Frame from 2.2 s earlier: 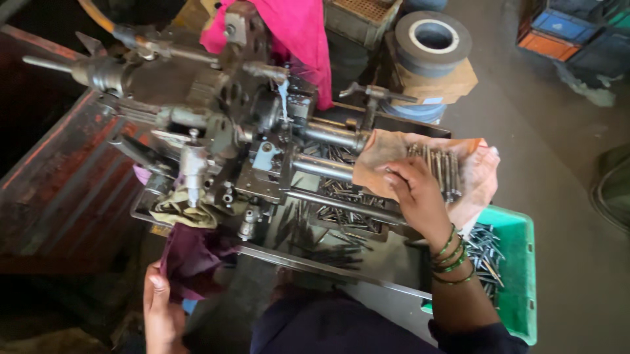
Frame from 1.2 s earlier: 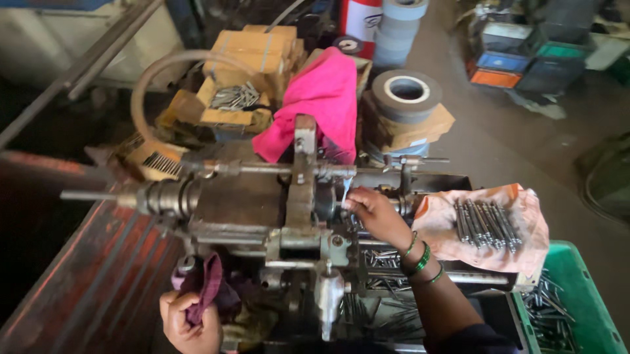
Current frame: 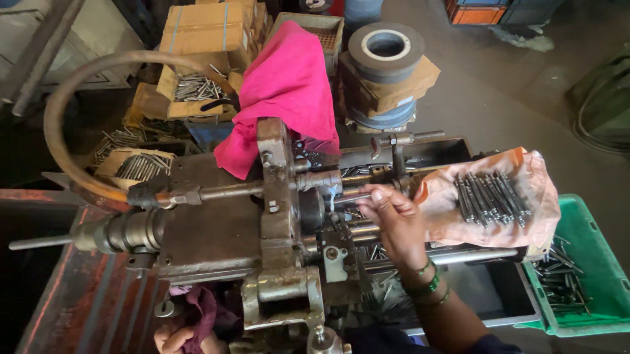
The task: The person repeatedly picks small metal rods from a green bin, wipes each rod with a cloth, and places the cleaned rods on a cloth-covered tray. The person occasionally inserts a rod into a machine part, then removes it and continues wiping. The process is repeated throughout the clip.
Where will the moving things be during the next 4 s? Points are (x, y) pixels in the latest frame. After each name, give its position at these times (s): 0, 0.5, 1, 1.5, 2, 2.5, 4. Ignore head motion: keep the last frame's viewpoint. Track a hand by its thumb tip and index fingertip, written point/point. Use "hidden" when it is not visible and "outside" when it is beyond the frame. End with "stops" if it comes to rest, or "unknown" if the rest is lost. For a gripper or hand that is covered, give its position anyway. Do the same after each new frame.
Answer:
maroon wiping cloth: (207, 315) (204, 309) (207, 317) (231, 339) outside (384, 347) (569, 340)
small steel rod: (350, 199) (332, 205) (326, 211) hidden hidden hidden hidden
left hand: (199, 291)/(186, 322) (198, 290)/(189, 319) (194, 293)/(188, 320) (225, 329)/(215, 333) (316, 352)/(303, 337) (360, 344)/(337, 321) outside/(539, 332)
right hand: (380, 194)/(369, 188) (356, 214)/(336, 203) (358, 232)/(335, 200) (377, 253)/(353, 217) (462, 307)/(439, 273) (615, 295)/(610, 283) (614, 313)/(615, 319)

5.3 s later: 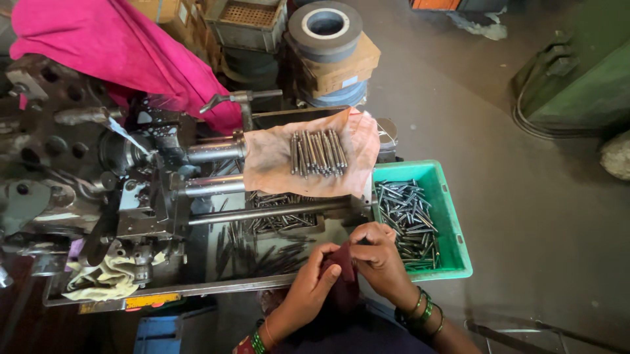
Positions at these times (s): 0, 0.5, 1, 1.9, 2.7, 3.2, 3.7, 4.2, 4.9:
maroon wiping cloth: (342, 275) (335, 280) (302, 272) (280, 252) (292, 260) (329, 282) (325, 293) (299, 280) (281, 253)
small steel rod: hidden (346, 246) (340, 141) hidden hidden hidden hidden hidden hidden
small steel rod: hidden hidden hidden hidden (420, 210) (379, 233) (332, 260) hidden hidden
left hand: (336, 268)/(337, 250) (329, 264)/(334, 260) (279, 253)/(287, 248) (244, 245)/(256, 230) (253, 266)/(275, 251) (319, 273)/(323, 258) (314, 282)/(323, 278) (273, 270)/(286, 264) (257, 251)/(270, 254)
right hand: (349, 258)/(348, 259) (356, 240)/(351, 237) (336, 123)/(341, 118) (409, 201)/(405, 199) (405, 209)/(404, 202) (335, 266)/(331, 267) (345, 254)/(344, 250) (395, 197)/(399, 196) (389, 193)/(386, 191)

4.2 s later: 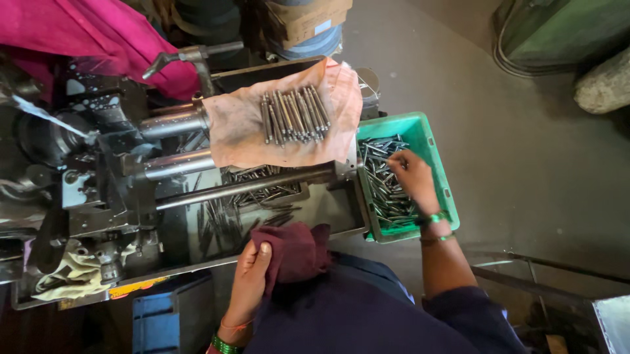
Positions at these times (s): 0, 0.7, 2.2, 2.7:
maroon wiping cloth: (292, 253) (271, 228) (86, 287) (67, 331)
small steel rod: hidden (398, 157) (248, 109) hidden
left hand: (264, 246)/(277, 238) (245, 229)/(259, 230) (32, 308)/(42, 286) outside
right hand: (386, 157)/(389, 155) (383, 155)/(379, 154) (235, 113)/(235, 103) (156, 243)/(139, 231)

